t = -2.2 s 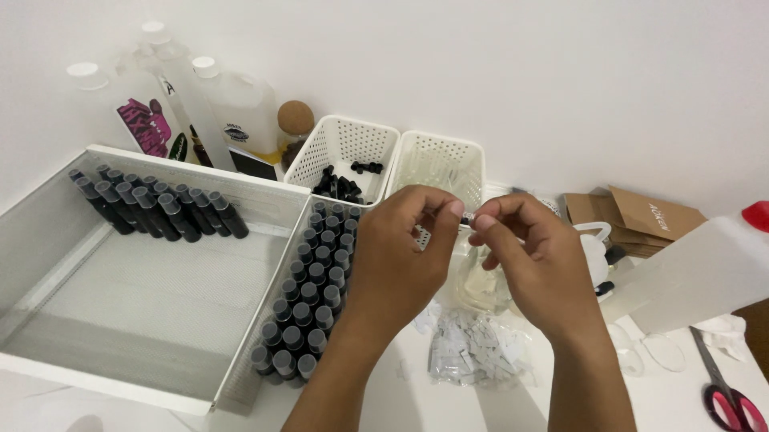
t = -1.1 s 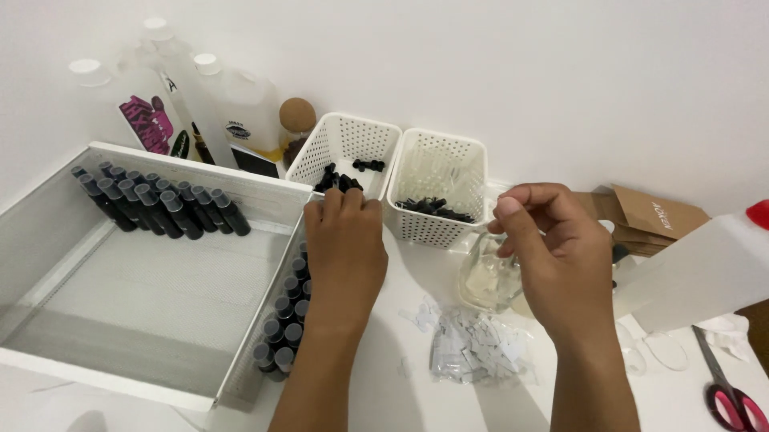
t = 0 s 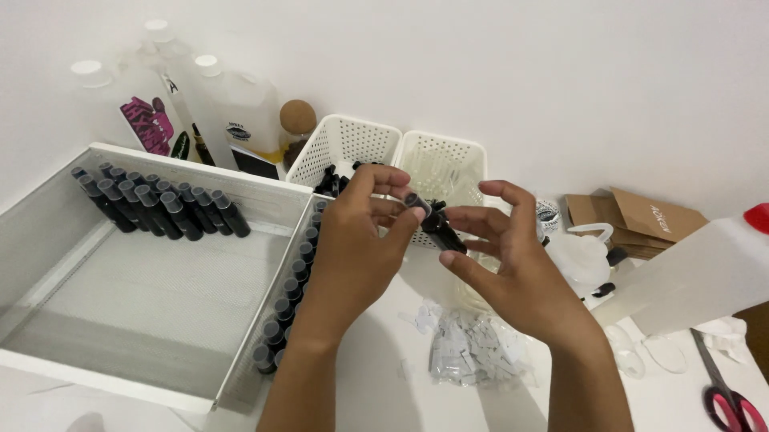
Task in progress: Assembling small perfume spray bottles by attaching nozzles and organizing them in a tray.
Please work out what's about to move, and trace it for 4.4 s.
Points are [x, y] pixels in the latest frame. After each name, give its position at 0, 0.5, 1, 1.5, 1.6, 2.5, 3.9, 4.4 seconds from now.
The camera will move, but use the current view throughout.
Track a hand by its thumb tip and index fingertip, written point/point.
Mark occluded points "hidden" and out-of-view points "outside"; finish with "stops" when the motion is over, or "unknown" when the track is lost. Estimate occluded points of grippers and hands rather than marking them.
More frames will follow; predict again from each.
black spray bottle with clear cap: [436, 227] [455, 181] [421, 176] [427, 177] [435, 174] [471, 183] stops
small clear logo sticker: hidden hidden hidden [495, 190] [488, 193] [473, 209] stops
left hand: [418, 211]/[408, 186] [462, 210]/[458, 195] [410, 193]/[416, 169] [401, 188]/[422, 176] [418, 191]/[435, 171] [471, 228]/[472, 185] [469, 220]/[474, 189] [469, 217]/[474, 189]
right hand: [446, 256]/[478, 194] [457, 220]/[526, 176] [497, 201]/[517, 181] [511, 197]/[507, 191] [507, 198]/[498, 200] [492, 209]/[485, 221] [489, 209]/[484, 227] [489, 210]/[486, 228]

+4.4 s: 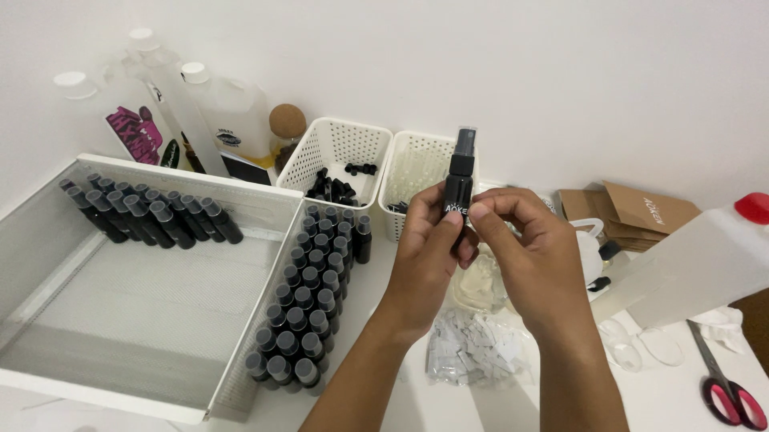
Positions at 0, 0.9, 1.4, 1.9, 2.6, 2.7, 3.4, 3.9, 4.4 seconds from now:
black spray bottle with clear cap: [459, 184] [450, 180] [473, 177] [473, 191] [490, 194] [491, 194] [506, 199] [556, 215] [565, 241]
small clear logo sticker: [458, 209] [449, 206] [455, 216] [461, 227] [471, 231] [472, 231] [482, 235] hidden hidden
left hand: [456, 215]/[461, 188] [446, 211]/[455, 181] [461, 209]/[474, 197] [444, 205]/[470, 193] [455, 210]/[483, 193] [455, 210]/[482, 192] [461, 212]/[492, 197] [503, 235]/[522, 222] [554, 259]/[539, 204]
right hand: [475, 208]/[473, 226] [491, 196]/[482, 196] [477, 216]/[485, 196] [476, 229]/[488, 192] [478, 224]/[498, 190] [481, 227]/[498, 189] [484, 247]/[511, 199] [530, 255]/[541, 210] [542, 262]/[540, 224]

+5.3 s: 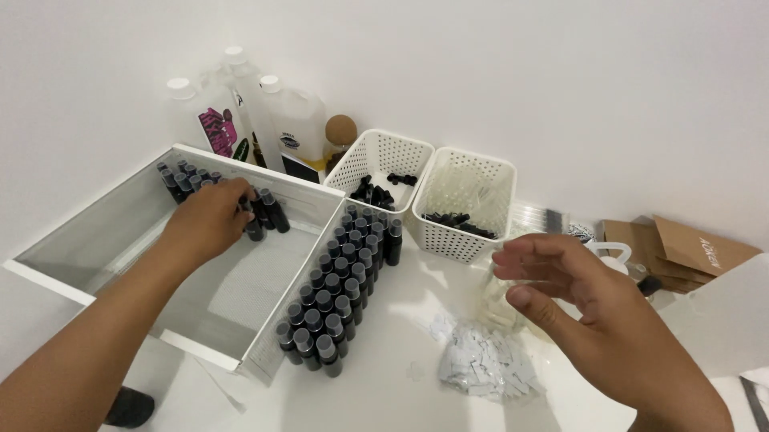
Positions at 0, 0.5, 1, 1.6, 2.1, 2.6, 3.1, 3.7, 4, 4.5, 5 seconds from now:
small clear logo sticker: hidden hidden hidden hidden hidden hidden hidden hidden hidden [532, 367] [540, 342]
left hand: [248, 216]/[249, 203] [238, 211]/[235, 206] [230, 204]/[232, 192] [284, 226]/[275, 212] [325, 269]/[321, 257] [314, 270]/[314, 252] [311, 274]/[314, 258] [319, 277]/[319, 260] [322, 276]/[320, 260] [319, 277]/[319, 261] [386, 306]/[382, 291]
right hand: [516, 293]/[507, 256] [518, 292]/[508, 255] [523, 294]/[513, 256] [542, 304]/[524, 298] [544, 364]/[536, 368] [530, 366]/[521, 356] [533, 369]/[540, 370] [541, 365]/[540, 370] [540, 372]/[540, 373] [544, 372]/[536, 373] [549, 347]/[545, 343]

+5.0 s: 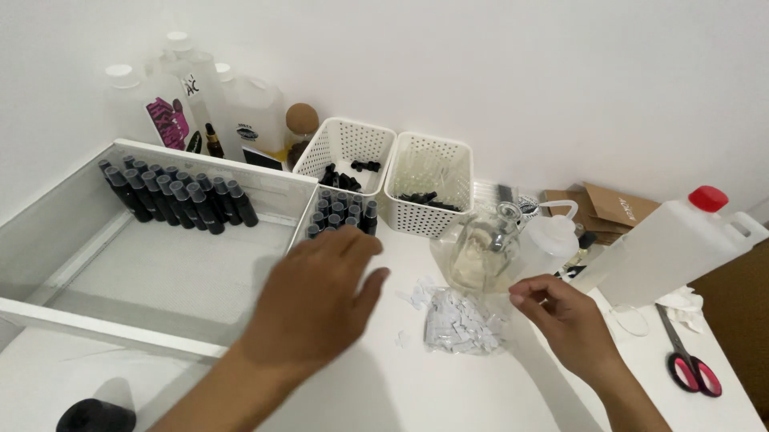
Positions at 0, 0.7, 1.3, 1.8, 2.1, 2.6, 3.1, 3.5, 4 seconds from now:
small clear logo sticker: [509, 294] [466, 223] [457, 193] [452, 190] [453, 190] [451, 194] [452, 195] stops
left hand: [382, 272]/[376, 259] [452, 222]/[457, 233] [453, 196]/[460, 200] [452, 188]/[454, 189] [454, 188]/[455, 189] [442, 199]/[464, 181] [445, 196]/[461, 192] stops
right hand: [518, 297]/[513, 295] [492, 225]/[488, 219] [468, 192]/[473, 186] [455, 191]/[457, 185] [455, 192]/[457, 187] [468, 185]/[465, 179] [462, 193]/[463, 192] stops

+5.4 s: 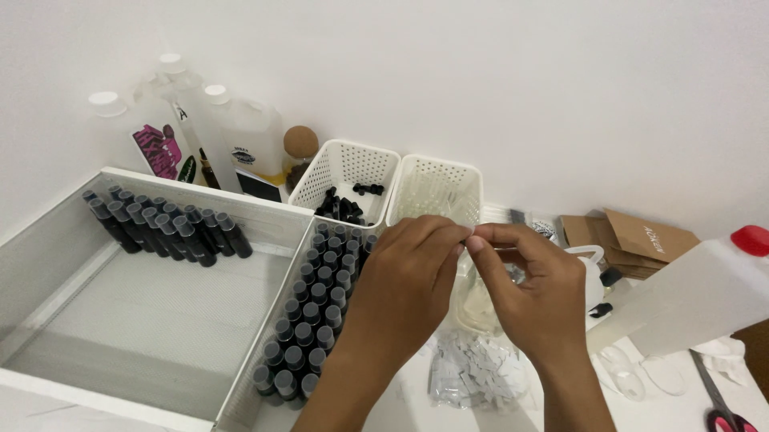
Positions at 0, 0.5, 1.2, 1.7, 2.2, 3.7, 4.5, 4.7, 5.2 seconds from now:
black spray bottle with clear cap: hidden hidden [371, 256] [371, 256] [371, 256] hidden hidden [410, 269] [437, 219]
small clear logo sticker: [467, 240] [470, 241] [496, 238] [484, 244] [492, 247] [465, 249] [486, 242] [485, 239] [484, 230]
left hand: [456, 246]/[466, 234] [472, 248]/[467, 241] [403, 325]/[411, 335] [397, 323]/[409, 321] [450, 228]/[469, 282] [457, 248]/[446, 268] [382, 278]/[394, 255] [379, 268]/[410, 250] [431, 226]/[402, 173]
right hand: [475, 242]/[475, 237] [475, 243]/[473, 237] [508, 242]/[505, 244] [491, 248]/[491, 252] [514, 238]/[504, 237] [482, 250]/[480, 253] [501, 236]/[502, 232] [481, 249]/[504, 206] [446, 255]/[494, 197]

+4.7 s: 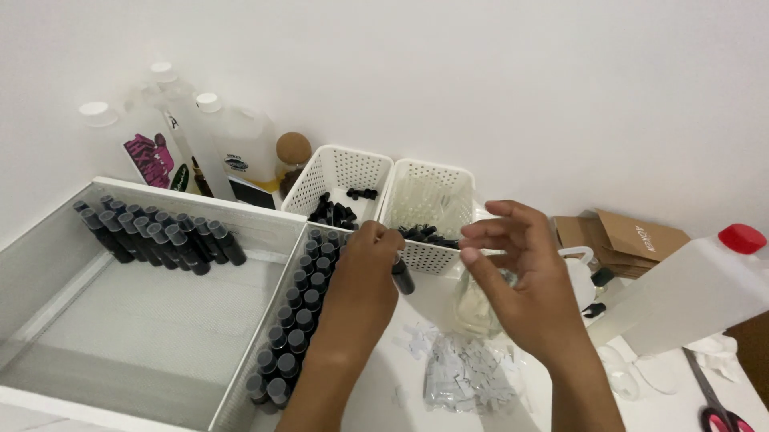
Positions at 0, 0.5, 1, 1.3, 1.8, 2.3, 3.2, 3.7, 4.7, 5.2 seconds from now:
black spray bottle with clear cap: [400, 274] [422, 225] [411, 197] [417, 215] [438, 219] [445, 222] stops
small clear logo sticker: [472, 243] [470, 235] [469, 227] [468, 222] [448, 233] stops
left hand: [369, 273]/[400, 255] [416, 232]/[388, 178] [414, 216]/[425, 207] [410, 227]/[422, 226] [423, 235]/[451, 230] [439, 250]/[463, 233] [448, 246]/[463, 242] stops
right hand: [468, 253]/[490, 210] [434, 259]/[480, 201] [465, 236]/[482, 209] [482, 227]/[472, 230] [464, 236]/[451, 236] [463, 237]/[452, 245] [461, 238]/[452, 249] stops

